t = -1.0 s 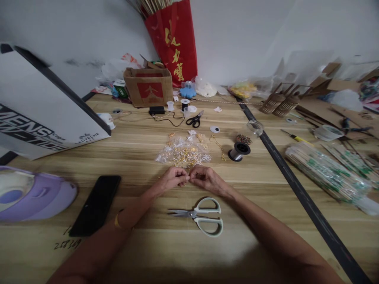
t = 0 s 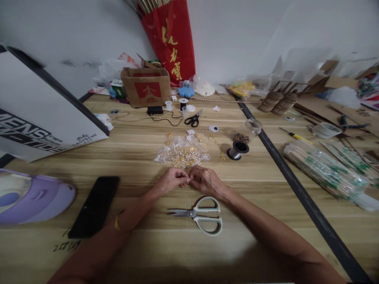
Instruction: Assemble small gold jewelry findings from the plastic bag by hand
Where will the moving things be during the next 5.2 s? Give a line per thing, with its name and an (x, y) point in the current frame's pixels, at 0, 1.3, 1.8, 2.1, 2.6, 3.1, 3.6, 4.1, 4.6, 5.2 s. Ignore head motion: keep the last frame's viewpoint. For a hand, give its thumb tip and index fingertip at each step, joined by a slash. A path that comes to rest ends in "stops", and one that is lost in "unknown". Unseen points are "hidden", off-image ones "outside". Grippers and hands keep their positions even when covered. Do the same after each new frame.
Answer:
right hand: (190, 182)/(190, 182) (191, 174)/(192, 179) (189, 178)/(191, 180) stops

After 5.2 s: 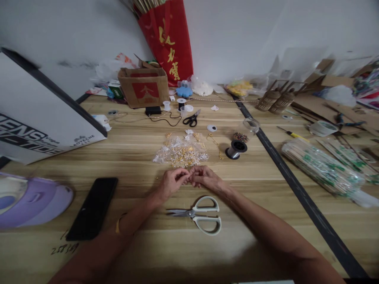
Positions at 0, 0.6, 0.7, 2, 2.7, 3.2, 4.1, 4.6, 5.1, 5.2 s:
left hand: (189, 176)/(189, 178) (191, 178)/(188, 177) (190, 177)/(188, 176) (190, 177)/(187, 175) (189, 174)/(185, 173) (188, 173)/(186, 171) (186, 170)/(183, 172) (182, 167)/(182, 168) (185, 170)/(184, 172) (187, 172)/(184, 174)
right hand: (189, 179)/(189, 179) (188, 178)/(190, 178) (188, 178)/(190, 177) (191, 176)/(191, 175) (190, 170)/(191, 174) (189, 175)/(191, 177) (189, 176)/(188, 178) (190, 178)/(189, 180) (191, 176)/(191, 178) (191, 175)/(191, 177)

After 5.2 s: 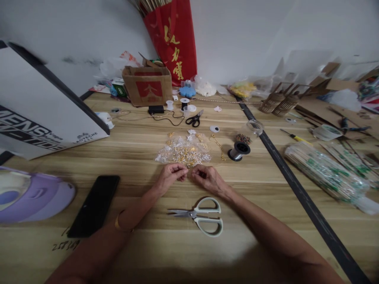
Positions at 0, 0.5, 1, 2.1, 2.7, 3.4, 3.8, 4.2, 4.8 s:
left hand: (190, 172)/(187, 174) (192, 177)/(188, 179) (192, 177)/(188, 179) (192, 177)/(189, 173) (192, 175)/(188, 175) (189, 178)/(188, 178) (190, 180)/(190, 180) (190, 180)/(188, 182) (191, 177)/(187, 180)

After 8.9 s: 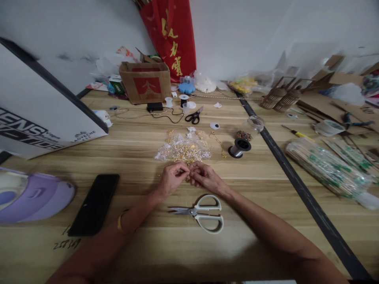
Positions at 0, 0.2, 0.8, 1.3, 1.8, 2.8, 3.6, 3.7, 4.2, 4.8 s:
left hand: (191, 172)/(189, 176) (191, 172)/(189, 175) (192, 172)/(189, 173) (191, 171)/(187, 171) (190, 172)/(189, 174) (191, 173)/(189, 175) (187, 169)/(186, 172) (187, 168)/(186, 171) (190, 169)/(186, 172) (188, 168)/(184, 169)
right hand: (189, 173)/(189, 173) (189, 174)/(189, 175) (191, 172)/(191, 174) (192, 173)/(192, 175) (192, 174)/(192, 176) (191, 176)/(191, 179) (197, 180)/(196, 182) (197, 180)/(196, 182) (196, 178)/(197, 181) (196, 166)/(197, 172)

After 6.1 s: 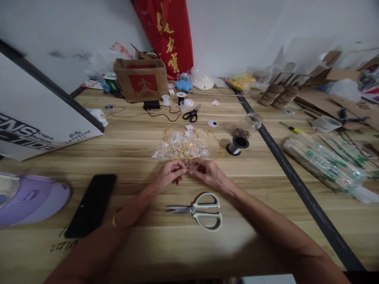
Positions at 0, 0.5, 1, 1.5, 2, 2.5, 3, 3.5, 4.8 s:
right hand: (191, 172)/(189, 168) (195, 166)/(194, 169) (193, 168)/(193, 165) (190, 174)/(188, 174) (190, 173)/(188, 174) (192, 172)/(190, 174) (191, 176)/(186, 176) (191, 173)/(189, 174) (190, 175)/(182, 169)

